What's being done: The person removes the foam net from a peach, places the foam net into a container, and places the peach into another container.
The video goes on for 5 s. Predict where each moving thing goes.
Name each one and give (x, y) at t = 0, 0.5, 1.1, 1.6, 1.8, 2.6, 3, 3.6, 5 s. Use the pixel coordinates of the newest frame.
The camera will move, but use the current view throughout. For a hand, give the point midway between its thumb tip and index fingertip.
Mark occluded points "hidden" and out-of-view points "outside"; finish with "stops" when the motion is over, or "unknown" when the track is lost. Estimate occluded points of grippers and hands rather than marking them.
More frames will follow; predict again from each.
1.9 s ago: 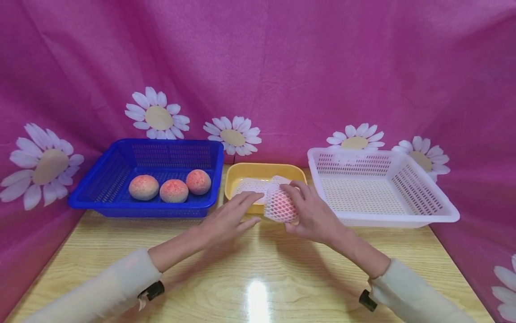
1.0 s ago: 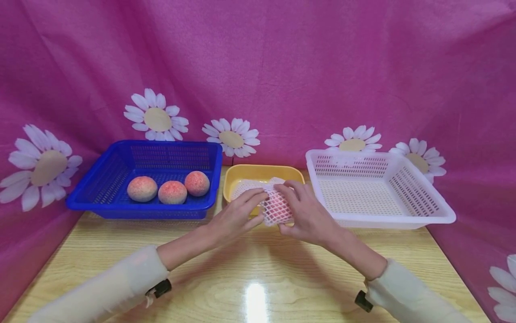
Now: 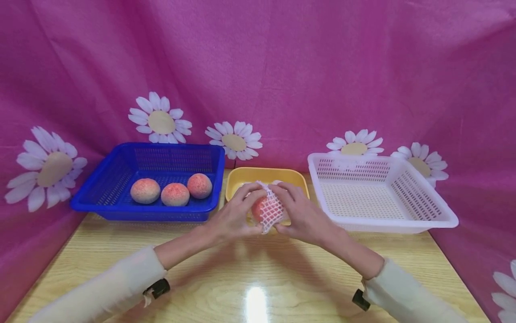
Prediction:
pink and yellow peach: (265, 209) (252, 205) (243, 204) (240, 205) (240, 205) (232, 198) (223, 192) (211, 183) (187, 173)
white foam net: (272, 208) (268, 200) (268, 187) (269, 180) (268, 185) (270, 192) (267, 193) (269, 191) (280, 192)
left hand: (268, 207) (258, 205) (246, 206) (243, 206) (243, 206) (235, 199) (227, 194) (216, 186) (192, 173)
right hand: (274, 204) (280, 197) (281, 180) (284, 174) (282, 179) (276, 198) (274, 197) (266, 188) (227, 198)

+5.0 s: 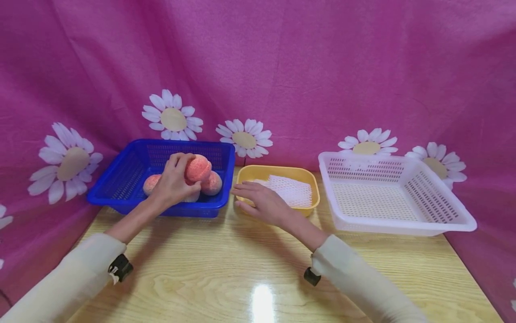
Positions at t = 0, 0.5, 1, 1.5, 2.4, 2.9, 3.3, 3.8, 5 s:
right hand: (237, 196) (231, 196) (225, 197) (222, 198) stops

